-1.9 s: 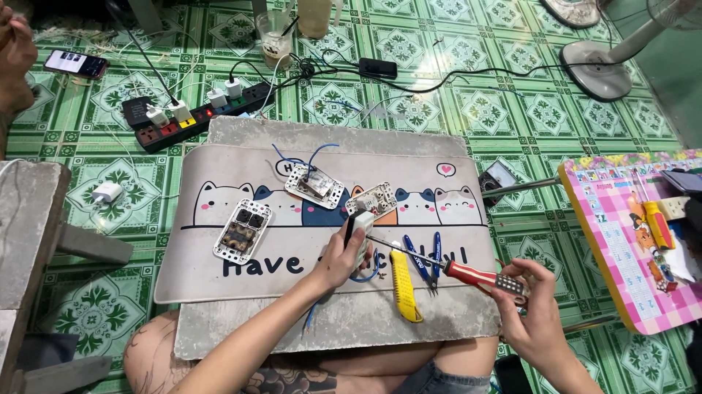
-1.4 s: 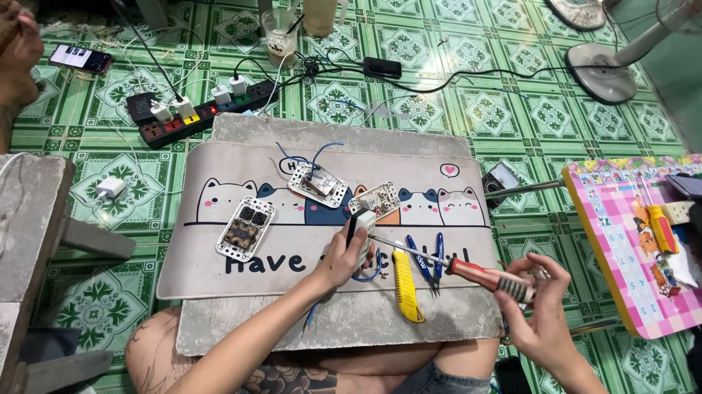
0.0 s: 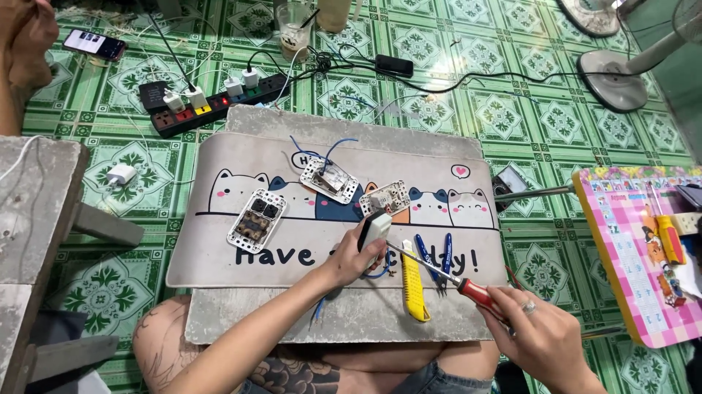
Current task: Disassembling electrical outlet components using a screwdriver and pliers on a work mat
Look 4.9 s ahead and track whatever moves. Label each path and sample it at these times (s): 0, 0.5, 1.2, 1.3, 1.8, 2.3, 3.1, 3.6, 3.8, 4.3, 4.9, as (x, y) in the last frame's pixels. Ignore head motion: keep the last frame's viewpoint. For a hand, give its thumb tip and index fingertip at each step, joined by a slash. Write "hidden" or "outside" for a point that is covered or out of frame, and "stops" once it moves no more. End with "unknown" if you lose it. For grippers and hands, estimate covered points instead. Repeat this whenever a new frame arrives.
white three-outlet socket block with blue wires: (374, 233) (375, 234) (365, 231) (363, 230) (367, 233) (368, 233) (372, 234) (371, 232) (367, 227) (345, 204) (339, 203)
screwdriver with stars-and-stripes handle: (461, 285) (456, 291) (475, 313) (475, 311) (449, 306) (450, 307) (450, 306) (452, 294) (449, 287) (430, 218) (420, 216)
left hand: (386, 240)/(387, 241) (382, 236)/(389, 236) (354, 224)/(384, 239) (345, 212)/(384, 230) (348, 215)/(393, 219) (351, 215)/(393, 217) (360, 220)/(393, 218) (370, 228)/(387, 216) (366, 224)/(379, 214) (355, 216)/(354, 196) (359, 217)/(345, 184)
right hand: (482, 311)/(489, 292) (474, 314)/(477, 291) (495, 329)/(478, 324) (492, 335)/(482, 317) (465, 330)/(466, 303) (465, 328)/(464, 303) (464, 317)/(460, 301) (466, 316)/(478, 292) (472, 309)/(479, 290) (474, 212)/(475, 204) (474, 216)/(463, 199)

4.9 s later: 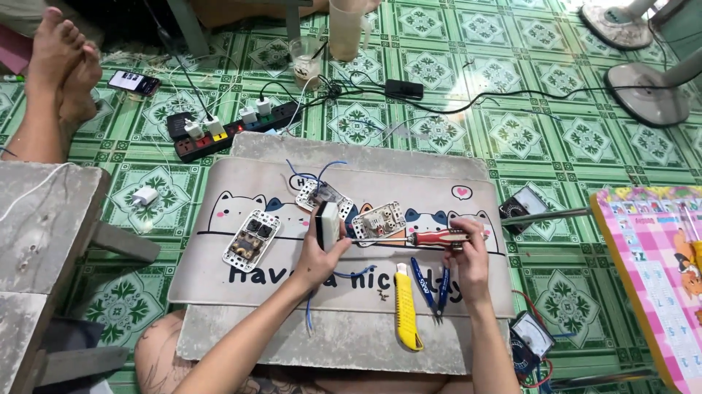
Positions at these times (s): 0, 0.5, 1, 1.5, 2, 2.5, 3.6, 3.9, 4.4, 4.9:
left hand: (348, 240)/(335, 206) (350, 243)/(341, 211) (351, 249)/(342, 214) (346, 252)/(342, 216) (347, 243)/(339, 228) (344, 245)/(337, 223) (324, 230)/(336, 213) (326, 227)/(337, 206) (332, 231)/(339, 208) (332, 229)/(338, 212)

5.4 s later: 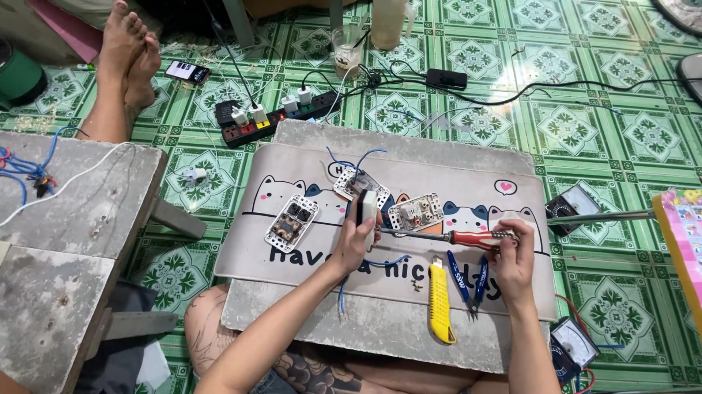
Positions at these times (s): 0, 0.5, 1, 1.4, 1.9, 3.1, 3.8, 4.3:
white three-outlet socket block with blue wires: (367, 216) (366, 215) (369, 214) (372, 216) (371, 217) (368, 218) (355, 209) (369, 235)
screwdriver with stars-and-stripes handle: (450, 236) (449, 235) (452, 237) (453, 238) (453, 240) (448, 240) (502, 228) (525, 216)
left hand: (373, 218)/(377, 203) (371, 217)/(376, 201) (375, 218)/(379, 210) (379, 222)/(382, 209) (372, 218)/(381, 210) (374, 218)/(380, 201) (346, 202)/(361, 189) (377, 262)/(356, 226)
right hand: (510, 239)/(506, 223) (503, 241)/(508, 223) (508, 235)/(501, 229) (510, 236)/(495, 235) (508, 240)/(498, 234) (479, 245)/(477, 241) (529, 233)/(515, 235) (554, 232)/(539, 232)

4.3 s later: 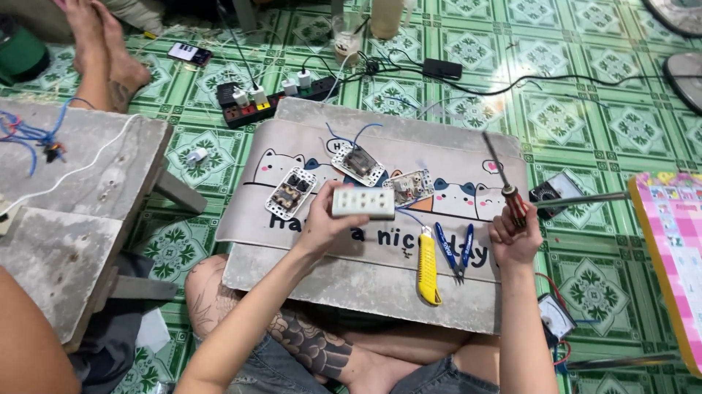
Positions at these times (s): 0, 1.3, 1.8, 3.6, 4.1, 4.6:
white three-outlet socket block with blue wires: (363, 204) (354, 233) (354, 233) (354, 233) (360, 232) (357, 246)
screwdriver with stars-and-stripes handle: (508, 190) (458, 195) stops
left hand: (369, 224)/(351, 193) (275, 257)/(271, 249) (294, 316)/(286, 322) (355, 375)/(386, 364) (375, 260)/(381, 215) (376, 261)/(378, 234)
right hand: (534, 205)/(520, 205) (475, 229)/(483, 210) (525, 267)/(525, 261) (493, 303)/(489, 299) (407, 271)/(408, 244) (399, 251)/(398, 244)

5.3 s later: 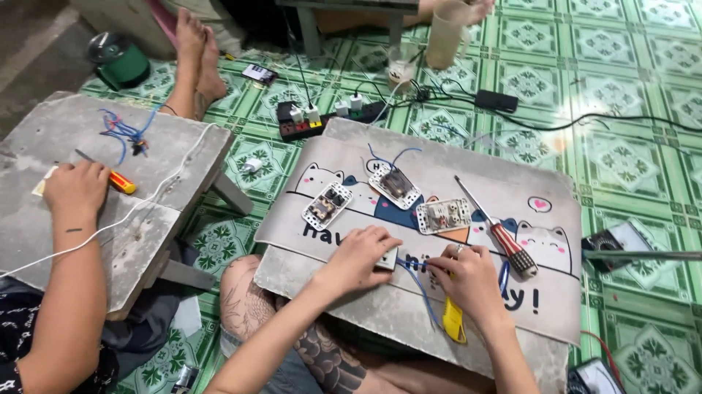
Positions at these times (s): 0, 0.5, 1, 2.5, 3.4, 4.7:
white three-outlet socket block with blue wires: (376, 254) (361, 252) (361, 252) (384, 296) (382, 291) (378, 289)
left hand: (394, 282)/(398, 248) (404, 260)/(406, 259) (401, 260)/(405, 257) (392, 219)/(376, 202) (428, 243)/(429, 221) (427, 236)/(431, 233)
right hand: (429, 269)/(430, 266) (431, 265)/(429, 259) (441, 262)/(440, 252) (447, 243)/(450, 246) (440, 231)/(439, 226) (444, 240)/(445, 231)

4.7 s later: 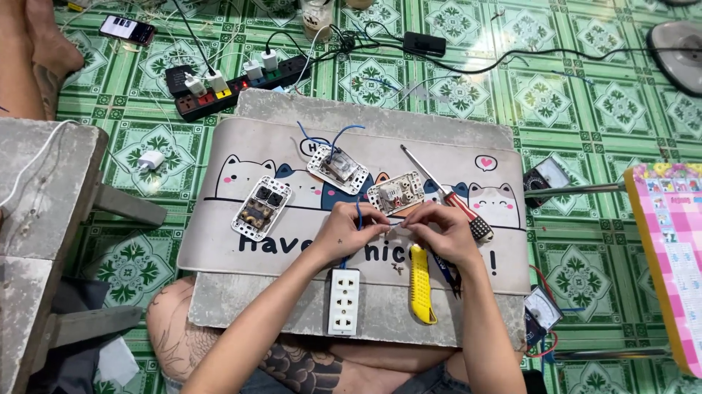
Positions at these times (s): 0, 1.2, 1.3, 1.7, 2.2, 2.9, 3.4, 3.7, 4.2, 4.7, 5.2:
left hand: (386, 228)/(390, 224) (383, 225)/(388, 220) (383, 226)/(387, 221) (378, 224)/(379, 223) (382, 222)/(382, 227) (386, 230)/(376, 238) (388, 222)/(386, 223) (387, 220)/(383, 223) stops
right hand: (405, 228)/(405, 219) (399, 230)/(396, 221) (402, 227)/(399, 219) (395, 228)/(395, 224) (389, 222)/(390, 208) (387, 224)/(377, 215) (391, 220)/(394, 217) (390, 224)/(389, 218) (388, 224)/(386, 229) (384, 221)/(384, 219) (393, 223)/(392, 220)

